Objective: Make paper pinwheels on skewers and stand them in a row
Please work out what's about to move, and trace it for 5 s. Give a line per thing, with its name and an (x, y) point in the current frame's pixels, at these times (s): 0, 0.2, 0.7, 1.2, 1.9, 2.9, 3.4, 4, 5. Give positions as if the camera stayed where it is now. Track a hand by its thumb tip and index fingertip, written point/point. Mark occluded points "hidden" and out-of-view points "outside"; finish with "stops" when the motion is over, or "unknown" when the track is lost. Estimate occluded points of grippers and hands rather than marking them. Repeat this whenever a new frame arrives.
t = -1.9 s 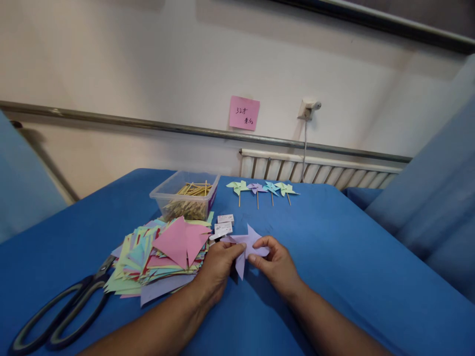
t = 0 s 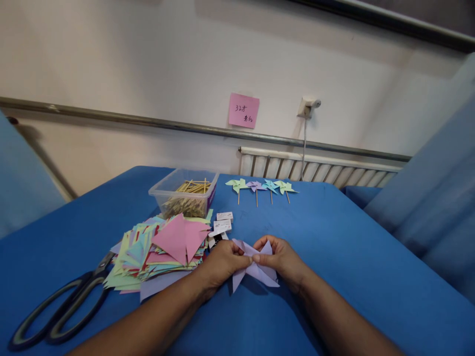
purple paper pinwheel: (252, 262) (250, 265) (256, 241) (253, 242) (238, 242) (248, 241) (249, 241) (247, 242) (253, 248)
left hand: (254, 261)/(254, 265) (252, 266)/(252, 267) (256, 241)/(259, 240) (255, 243)/(257, 241) (239, 236)/(240, 235) (250, 242)/(251, 238) (250, 243)/(251, 240) (249, 242)/(251, 239) (253, 253)/(250, 251)
right hand: (253, 259)/(257, 251) (252, 265)/(253, 254) (258, 237)/(265, 235) (254, 240)/(259, 236) (249, 262)/(243, 255) (256, 245)/(259, 252) (257, 245)/(258, 251) (258, 240)/(259, 244) (253, 247)/(253, 248)

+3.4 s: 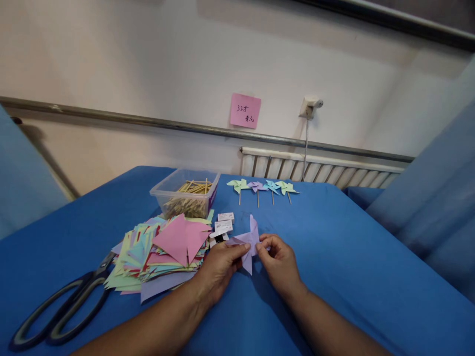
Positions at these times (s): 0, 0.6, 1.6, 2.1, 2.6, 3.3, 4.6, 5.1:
purple paper pinwheel: (250, 242) (249, 243) (254, 249) (252, 251) (239, 235) (206, 214) stops
left hand: (251, 244)/(252, 241) (251, 244)/(253, 240) (254, 254)/(252, 253) (254, 253)/(249, 254) (239, 235)/(236, 241) (207, 215)/(203, 215) stops
right hand: (258, 246)/(260, 252) (260, 242)/(260, 246) (255, 249)/(254, 249) (252, 250)/(251, 250) (266, 236)/(258, 245) unknown

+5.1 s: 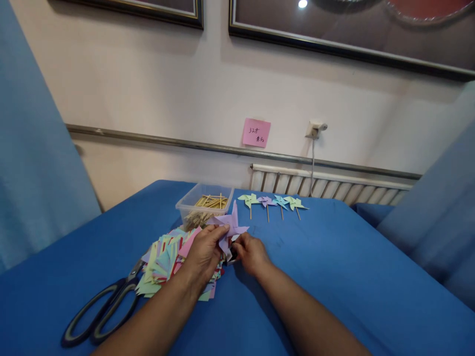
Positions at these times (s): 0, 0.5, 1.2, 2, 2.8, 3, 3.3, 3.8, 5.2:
purple paper pinwheel: (231, 225) (230, 226) (258, 252) (258, 253) (259, 253) stops
left hand: (231, 227)/(228, 228) (231, 227)/(227, 227) (257, 251)/(255, 255) (256, 251)/(254, 257) (263, 255)/(258, 263) (265, 255)/(258, 264) (264, 254)/(259, 262) (263, 253)/(260, 257) (264, 254)/(263, 258)

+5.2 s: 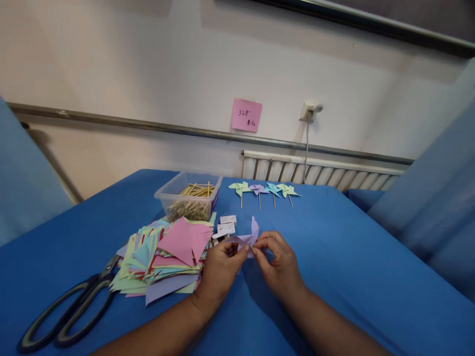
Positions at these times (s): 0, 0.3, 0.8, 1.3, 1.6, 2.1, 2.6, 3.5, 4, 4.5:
right hand: (257, 251)/(253, 251) (258, 250)/(255, 250) (258, 250)/(255, 252) (256, 249)/(255, 253) (256, 248)/(261, 237) (255, 249)/(254, 250) (255, 245)/(256, 250) (257, 244)/(255, 250) (252, 248)/(256, 254) (261, 247)/(257, 246)

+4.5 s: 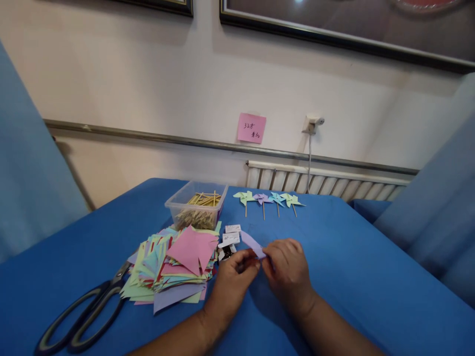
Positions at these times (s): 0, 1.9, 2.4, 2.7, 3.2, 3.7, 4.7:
purple paper pinwheel: (257, 249) (247, 259) (247, 264) (247, 267) (248, 254) (252, 249) (253, 250)
wooden skewer: hidden hidden hidden hidden (239, 197) (266, 294) (260, 296)
left hand: (260, 261)/(260, 255) (255, 254)/(251, 266) unknown
right hand: (267, 256)/(263, 255) (245, 236)/(239, 233) (203, 208)/(196, 207) unknown

